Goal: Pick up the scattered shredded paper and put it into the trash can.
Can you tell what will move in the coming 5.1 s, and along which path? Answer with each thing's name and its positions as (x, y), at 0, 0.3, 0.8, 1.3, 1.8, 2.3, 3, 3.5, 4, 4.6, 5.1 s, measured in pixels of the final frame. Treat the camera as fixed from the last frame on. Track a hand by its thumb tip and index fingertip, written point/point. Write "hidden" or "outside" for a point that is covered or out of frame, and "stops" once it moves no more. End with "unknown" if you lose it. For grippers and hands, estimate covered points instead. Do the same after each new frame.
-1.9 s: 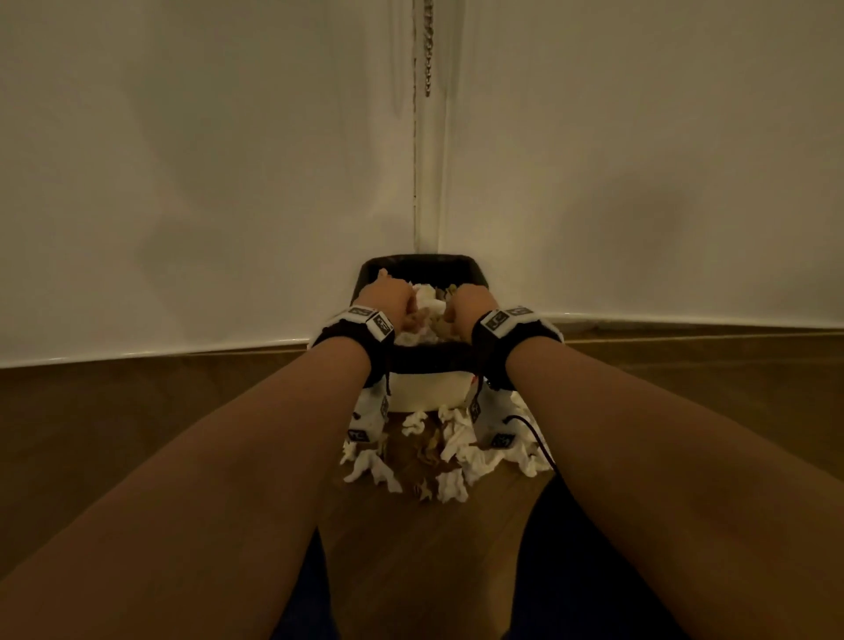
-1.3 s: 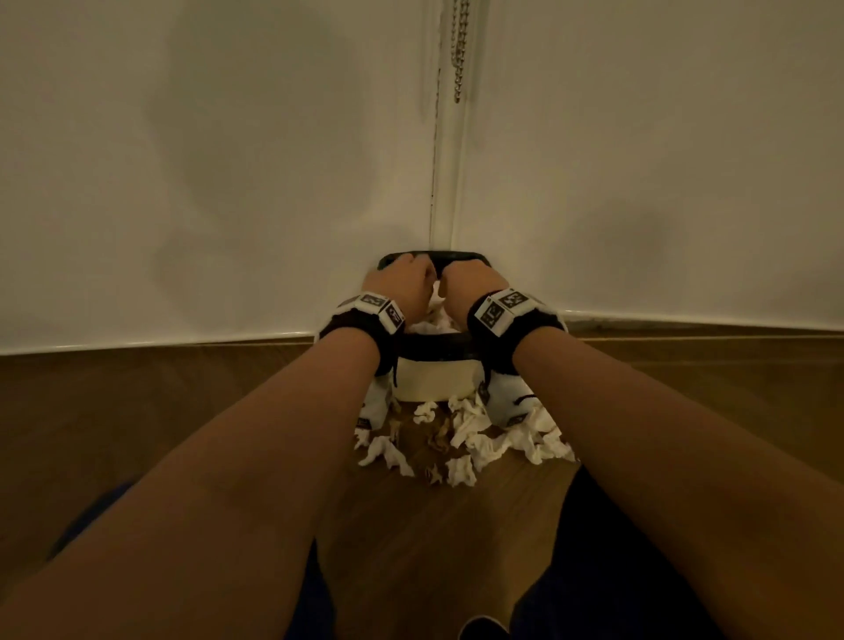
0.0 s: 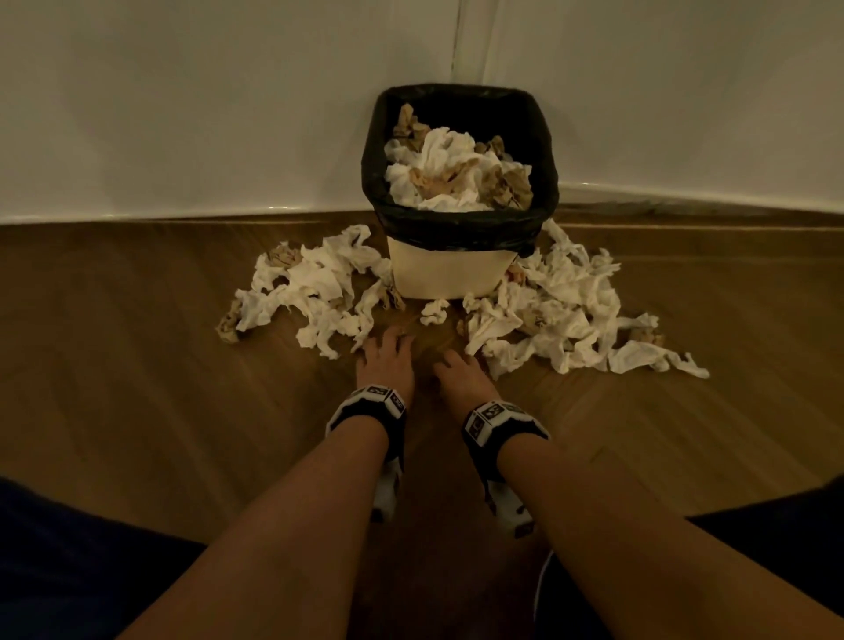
twisted white paper scrap: hidden hidden hidden (353, 250) (451, 87) (449, 158) hidden hidden hidden hidden hidden
crumpled white paper scrap: hidden (450, 407) (467, 377) (510, 278) (570, 118) (509, 158) hidden hidden hidden hidden hidden
bunch of white shredded paper: (330, 330) (330, 330) (330, 330) (330, 330) (330, 330) (330, 330) (330, 330) (326, 323) (298, 321) (295, 357) (283, 374)
left hand: (408, 364)/(408, 331) (388, 363)/(397, 349) (383, 308)/(405, 347) (336, 253)/(331, 260) (443, 76)/(436, 42) (406, 62)/(401, 69) (300, 300)/(321, 297) (378, 345)/(369, 316) (300, 345)/(297, 330) (287, 359)/(286, 363) (254, 337)/(288, 350)
right hand: (445, 389)/(434, 369) (446, 381)/(439, 381) (476, 363)/(474, 354) (514, 268)/(502, 249) (595, 91)/(588, 72) (570, 114)/(561, 100) (422, 276)/(400, 287) (402, 340)/(399, 349) (409, 327)/(409, 339) (382, 323)/(371, 306) (398, 329)/(391, 332)

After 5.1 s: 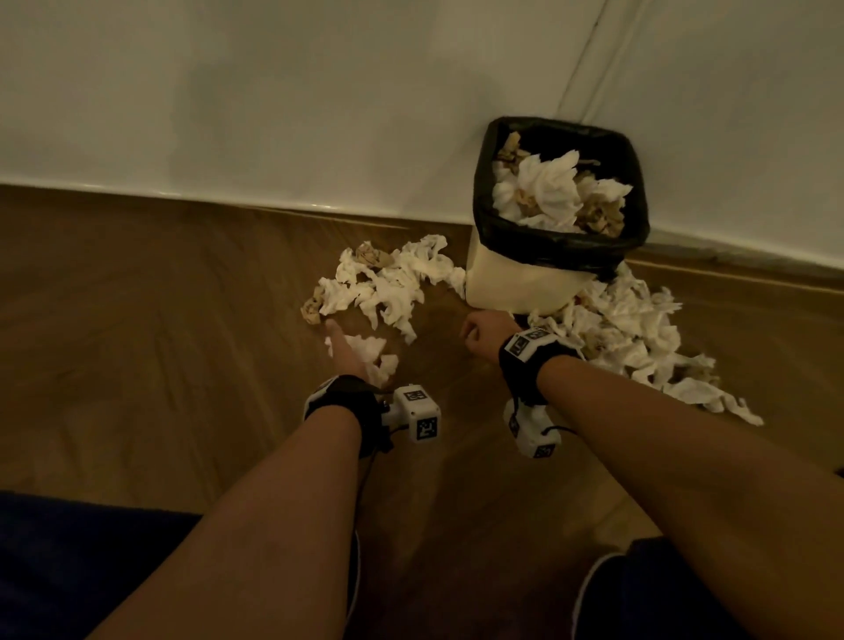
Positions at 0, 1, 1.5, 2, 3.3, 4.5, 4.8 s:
bunch of white shredded paper: (368, 356) (513, 229) (559, 150) (568, 190) hidden hidden hidden
crumpled brown paper scrap: hidden (626, 217) (620, 204) (576, 221) hidden hidden hidden
left hand: (344, 320)/(364, 338) (467, 179)/(499, 184) (543, 112)/(555, 91) (563, 169)/(535, 159) (553, 259)/(537, 230) (367, 215)/(365, 192) (317, 286)/(318, 276)
right hand: (471, 333)/(462, 335) (622, 213)/(624, 212) (630, 184)/(631, 181) (590, 218)/(586, 217) (560, 264)/(558, 245) (535, 192)/(509, 206) (435, 269)/(414, 277)

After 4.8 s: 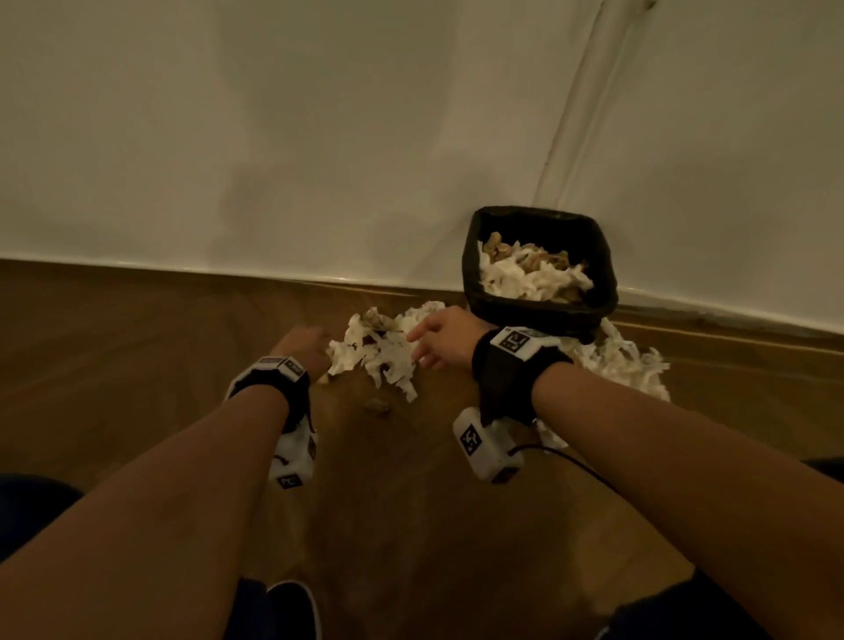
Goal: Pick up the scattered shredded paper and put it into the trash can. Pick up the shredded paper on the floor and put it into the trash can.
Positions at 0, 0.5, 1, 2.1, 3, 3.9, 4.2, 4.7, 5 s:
brown and white paper wad: hidden (352, 356) (325, 352) (295, 382) (295, 379) (337, 385) (380, 343) (517, 202) (526, 222)
torn white paper wad: (389, 359) (389, 359) (389, 359) (397, 371) (437, 395) (443, 400) (474, 358) (603, 220) (571, 232)
left hand: (325, 349)/(327, 339) (356, 364)/(348, 355) (316, 353)/(323, 355) (297, 386)/(298, 381) (305, 360)/(313, 380) (328, 386)/(327, 369) (378, 333)/(375, 329) (504, 221)/(512, 197) (516, 230)/(502, 222)
right hand: (427, 335)/(409, 342) (418, 381)/(409, 390) (405, 380)/(407, 390) (393, 392)/(401, 388) (446, 375)/(470, 376) (448, 404)/(439, 397) (465, 343)/(457, 344) (600, 231)/(589, 213) (575, 228)/(578, 229)

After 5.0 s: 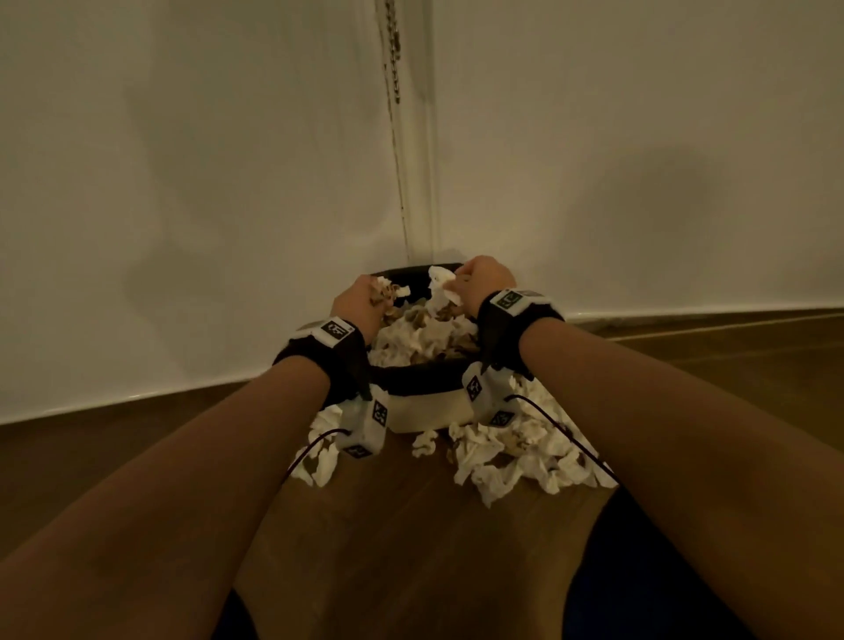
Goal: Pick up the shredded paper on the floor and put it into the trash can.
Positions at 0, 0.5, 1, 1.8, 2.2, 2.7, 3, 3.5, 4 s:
torn white paper wad: (443, 286) (431, 303) hidden hidden hidden hidden hidden hidden hidden
curled white paper strips: (316, 463) (316, 463) (316, 463) (325, 446) (333, 454) (337, 461) (326, 464) hidden hidden
small white paper scrap: (425, 443) (425, 443) (425, 443) (425, 443) (425, 443) hidden hidden hidden (445, 333)
left hand: (387, 298)/(376, 291) (408, 312)/(399, 304) (312, 288)/(328, 269) (327, 465)/(299, 433) (317, 477)/(310, 462) (319, 462)/(325, 468) (316, 461)/(324, 480) (334, 414)/(331, 423) (358, 334)/(363, 306)
right hand: (444, 282)/(451, 280) (429, 290)/(445, 291) (419, 275)/(413, 271) (352, 437)/(360, 446) (382, 482)/(388, 499) (408, 464)/(404, 448) (411, 460)/(413, 455) (384, 446)/(388, 450) (447, 335)/(419, 330)

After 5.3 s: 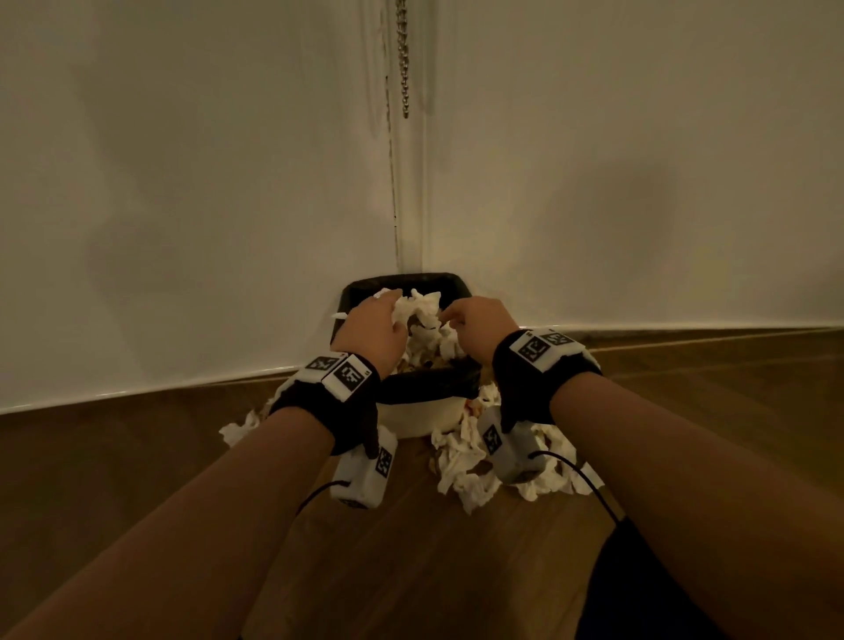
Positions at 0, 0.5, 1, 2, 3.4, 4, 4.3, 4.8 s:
white and brown paper shreds: (241, 429) (241, 429) (241, 429) (241, 426) (249, 456) (243, 454) (268, 447) (292, 509)
long white paper clump: (302, 423) (302, 423) (302, 423) (302, 423) (280, 444) (308, 439) (326, 461) (333, 462)
left hand: (401, 317)/(397, 285) (367, 311)/(377, 296) (242, 332)/(262, 328) (280, 416)/(272, 387) (237, 462)/(247, 446) (247, 459)/(249, 453) (277, 441)/(275, 456) (310, 436)/(326, 490)
right hand: (462, 324)/(441, 315) (458, 316)/(443, 318) (353, 332)/(344, 336) (315, 472)/(315, 469) (277, 450)/(283, 436) (301, 409)/(286, 417) (329, 404)/(326, 421) (388, 366)/(372, 402)

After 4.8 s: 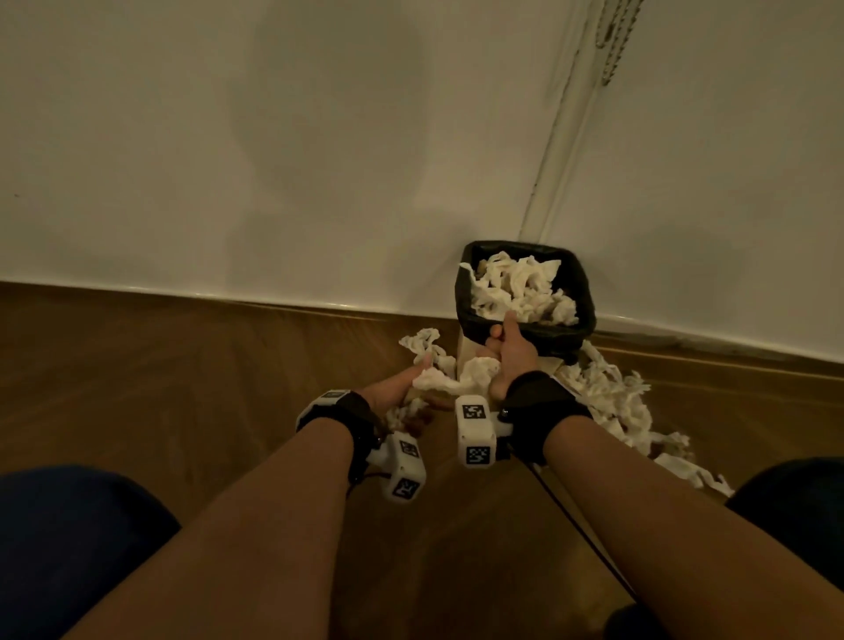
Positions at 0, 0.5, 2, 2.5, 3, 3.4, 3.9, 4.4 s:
white and brown paper shreds: (407, 413) (462, 349) (511, 285) hidden hidden hidden hidden hidden
long white paper clump: (458, 377) (495, 341) (537, 294) (525, 284) (525, 284) hidden hidden hidden
left hand: (434, 356)/(446, 399) (501, 322)/(505, 323) (507, 296)/(506, 281) (507, 313)/(503, 310) (517, 261)/(521, 263) (388, 290)/(400, 286) (401, 357)/(399, 351) (432, 369)/(435, 348)
right hand: (509, 312)/(495, 337) (489, 291)/(473, 305) (557, 297)/(562, 302) (523, 323)/(525, 327) (531, 289)/(530, 290) (450, 311)/(451, 319) (417, 416)/(428, 380) (421, 401)/(424, 381)

